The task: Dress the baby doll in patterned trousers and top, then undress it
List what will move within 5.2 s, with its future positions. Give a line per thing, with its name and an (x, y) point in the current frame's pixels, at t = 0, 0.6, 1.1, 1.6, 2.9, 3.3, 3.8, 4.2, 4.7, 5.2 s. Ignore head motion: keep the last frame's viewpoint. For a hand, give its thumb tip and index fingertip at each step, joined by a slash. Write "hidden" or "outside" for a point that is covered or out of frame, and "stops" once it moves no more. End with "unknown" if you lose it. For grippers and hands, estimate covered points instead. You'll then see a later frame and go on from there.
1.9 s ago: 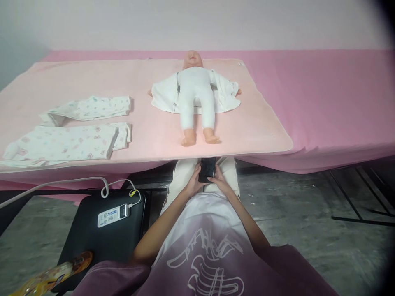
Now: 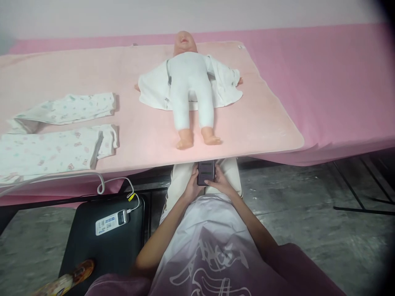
left hand: (199, 170)/(202, 162) (204, 172)/(201, 161) (200, 170)/(202, 162) (202, 171)/(202, 161) (203, 174)/(201, 162) (202, 169)/(200, 160) (200, 171)/(202, 162) (203, 171)/(201, 161) (207, 178)/(200, 160) (201, 172)/(201, 161)
right hand: (204, 181)/(207, 163) (210, 177)/(208, 162) (205, 175)/(208, 163) (208, 178)/(208, 162) (210, 172)/(208, 161) (207, 179)/(207, 161) (210, 173)/(207, 161) (210, 173)/(207, 161) (207, 173)/(208, 159) (207, 176)/(207, 161)

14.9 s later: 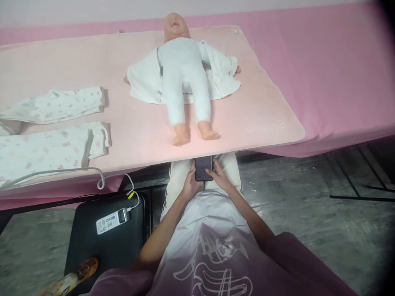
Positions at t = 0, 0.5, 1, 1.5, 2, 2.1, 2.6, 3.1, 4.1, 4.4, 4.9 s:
black smartphone: (204, 169) (203, 168) (204, 169) (204, 168) (204, 168) (204, 168) (204, 168) (204, 168) (181, 175) stops
right hand: (205, 168)/(205, 157) (207, 172)/(205, 156) (206, 174)/(205, 157) (207, 173)/(206, 156) (207, 173)/(205, 156) (207, 172)/(205, 156) (205, 174)/(206, 157) (202, 172)/(206, 156) (191, 166)/(187, 168) (187, 168)/(186, 166) (189, 169)/(190, 163)

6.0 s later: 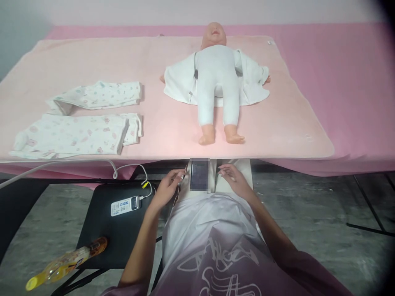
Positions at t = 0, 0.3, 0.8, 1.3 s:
left hand: (184, 173)/(187, 172) (168, 156)/(190, 160) (220, 52)/(216, 48) (217, 55)/(213, 56)
right hand: (221, 171)/(220, 170) (260, 166)/(248, 166) (231, 49)/(237, 49) (222, 54)/(230, 62)

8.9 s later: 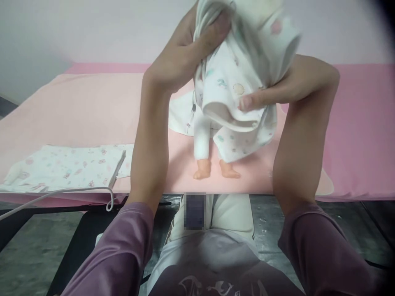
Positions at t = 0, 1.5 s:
white patterned baby trousers: (244, 78) (203, 167)
right hand: (236, 94)/(219, 88) (209, 167)/(206, 163)

